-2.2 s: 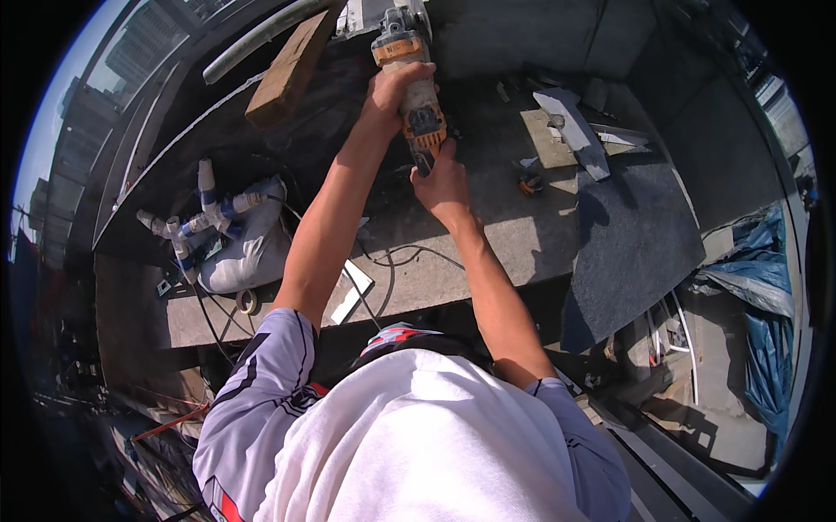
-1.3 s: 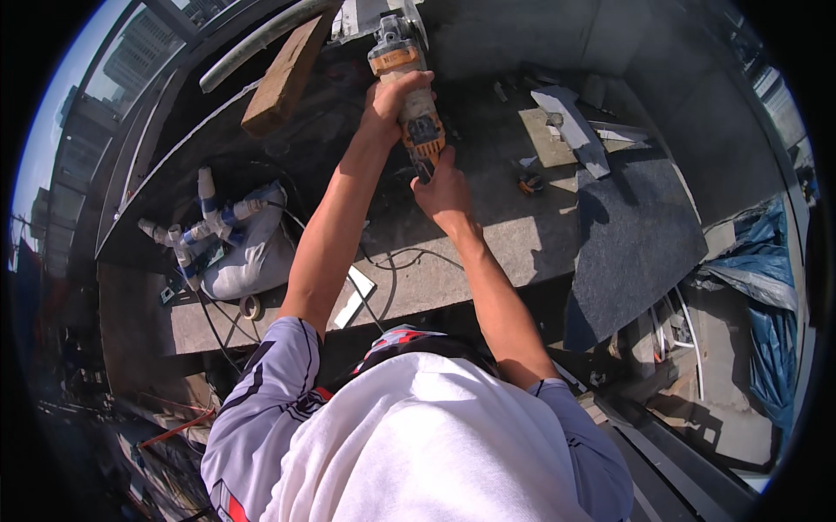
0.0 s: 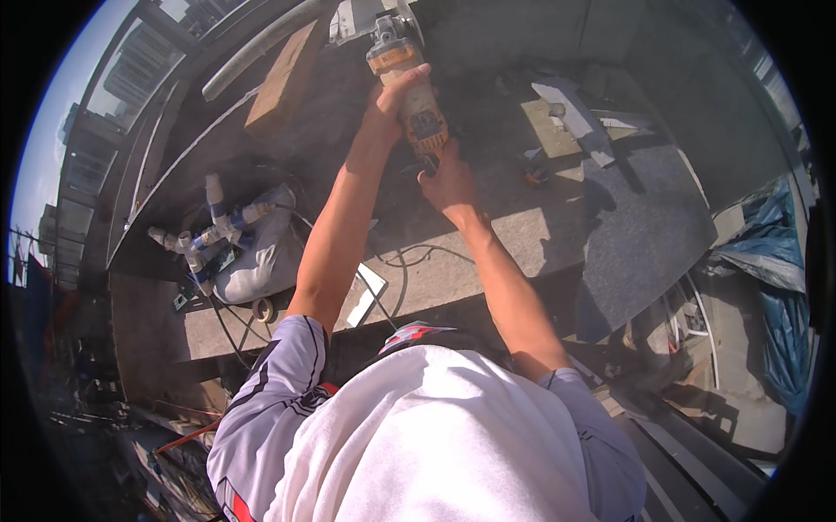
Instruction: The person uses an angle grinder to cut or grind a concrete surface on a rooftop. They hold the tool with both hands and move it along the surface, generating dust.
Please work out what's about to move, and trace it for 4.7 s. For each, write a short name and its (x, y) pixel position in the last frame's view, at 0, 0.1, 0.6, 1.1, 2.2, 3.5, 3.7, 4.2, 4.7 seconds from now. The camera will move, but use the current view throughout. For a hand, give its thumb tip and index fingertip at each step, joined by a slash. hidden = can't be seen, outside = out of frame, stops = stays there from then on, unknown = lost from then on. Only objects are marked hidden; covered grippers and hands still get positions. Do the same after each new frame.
left hand: (425, 75)/(423, 73) (425, 79)/(424, 77) (428, 87)/(426, 86) (429, 80)/(426, 80) (426, 80)/(424, 80) (422, 77)/(425, 76) (423, 81)/(426, 80) (429, 88)/(428, 86) (433, 99)/(430, 95)
right hand: (422, 174)/(446, 151) (422, 176)/(447, 154) (425, 186)/(450, 162) (424, 180)/(449, 156) (421, 183)/(447, 159) (423, 183)/(449, 157) (424, 187)/(448, 162) (427, 191)/(453, 162) (423, 184)/(448, 157)

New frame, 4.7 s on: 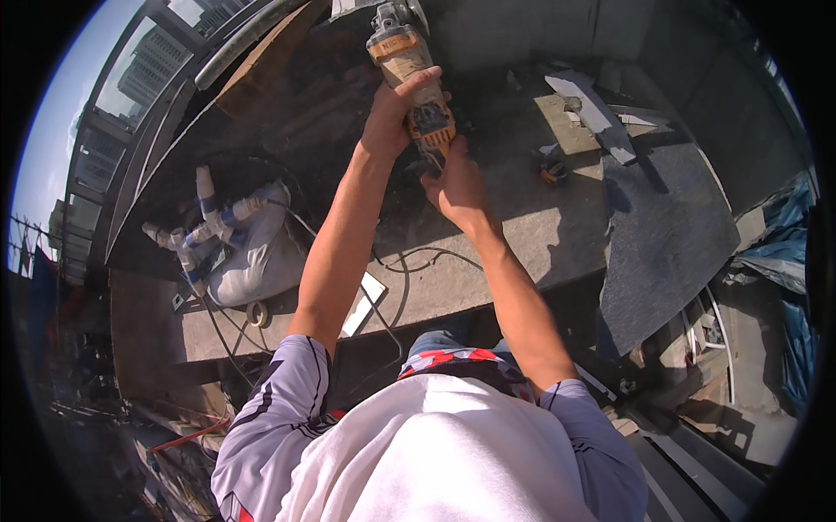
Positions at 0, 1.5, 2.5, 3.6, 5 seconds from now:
left hand: (434, 74)/(432, 74) (445, 103)/(440, 101) (440, 92)/(436, 91) (437, 86)/(435, 87) (443, 98)/(440, 100)

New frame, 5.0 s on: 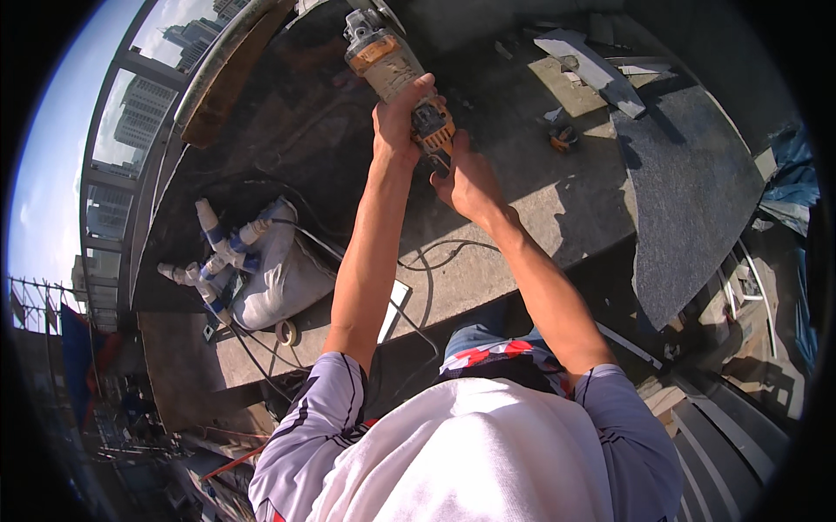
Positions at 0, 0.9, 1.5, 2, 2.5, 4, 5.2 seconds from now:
orange and gray angle grinder: (398, 82) (394, 77) (401, 88) (401, 82) (405, 91) (409, 98) (410, 99)
left hand: (426, 79)/(425, 83) (419, 76)/(420, 76) (429, 89)/(428, 90) (435, 96)/(432, 96) (439, 105)/(435, 105) (446, 113)/(441, 111) (446, 111)/(438, 110)

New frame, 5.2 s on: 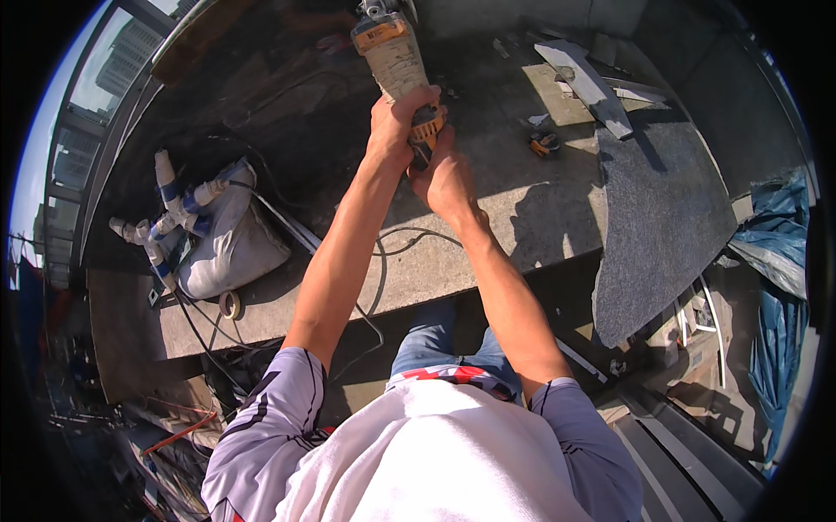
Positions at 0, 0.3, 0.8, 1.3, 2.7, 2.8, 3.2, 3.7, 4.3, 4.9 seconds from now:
left hand: (435, 91)/(426, 89) (437, 95)/(429, 94) (431, 81)/(427, 81) (439, 98)/(433, 97) (438, 104)/(433, 104) (438, 104)/(433, 104) (434, 84)/(428, 84) (437, 105)/(431, 104) (415, 94)/(417, 92) (429, 85)/(427, 90)

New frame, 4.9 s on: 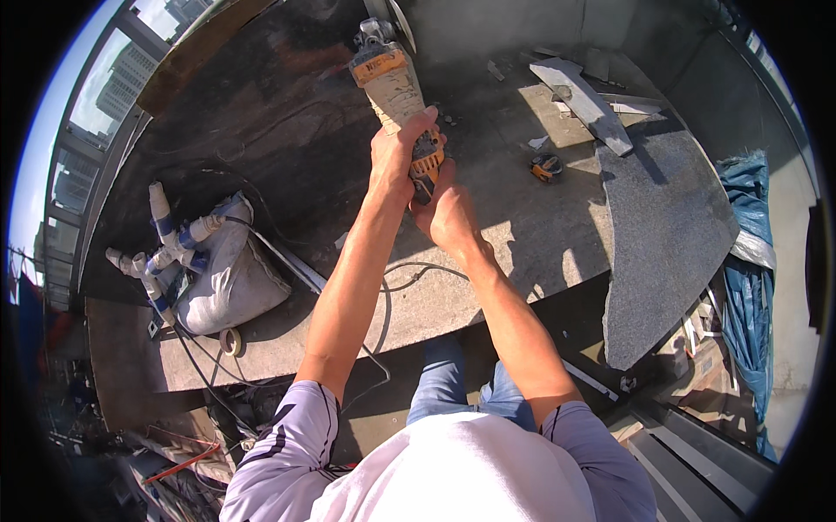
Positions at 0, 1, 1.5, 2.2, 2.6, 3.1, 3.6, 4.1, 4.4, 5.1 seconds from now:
orange and gray angle grinder: (397, 100) (398, 100) (400, 110) (401, 108) (400, 109) (402, 114) (403, 114) (405, 116) (403, 109) (407, 123)
left hand: (430, 112)/(428, 117) (433, 115)/(430, 119) (431, 122)/(429, 121) (431, 119)/(429, 120) (434, 117)/(428, 120) (437, 127)/(430, 126) (438, 126)/(431, 127) (438, 129)/(433, 129) (435, 119)/(430, 122) (442, 136)/(437, 136)
right hand: (413, 201)/(439, 169) (415, 199)/(439, 165) (420, 213)/(442, 182) (418, 210)/(443, 181) (418, 209)/(443, 177) (420, 213)/(445, 181) (421, 214)/(445, 184) (423, 215)/(446, 184) (420, 205)/(442, 177) (427, 223)/(447, 194)

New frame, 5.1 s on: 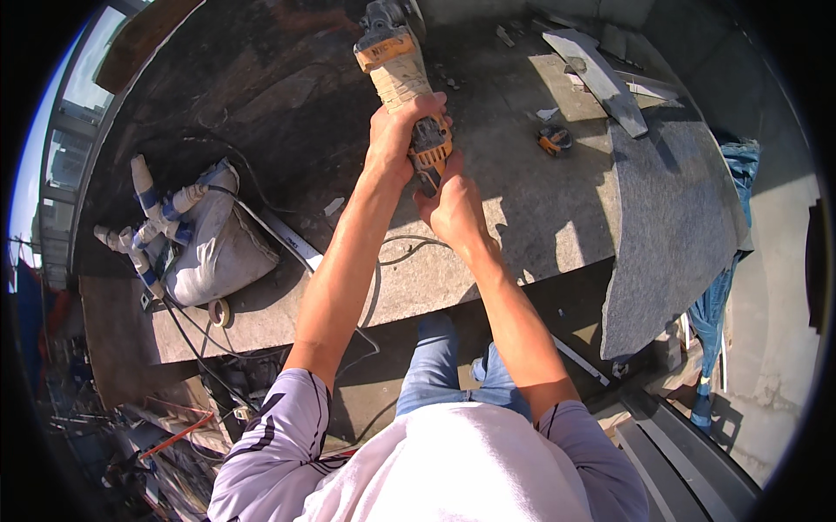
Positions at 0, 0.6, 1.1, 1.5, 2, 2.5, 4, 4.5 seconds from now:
left hand: (439, 100)/(435, 100) (428, 79)/(432, 88) (435, 97)/(432, 99) (434, 91)/(430, 93) (432, 92)/(428, 93) (434, 96)/(433, 99) (438, 104)/(437, 106) (428, 86)/(432, 92)

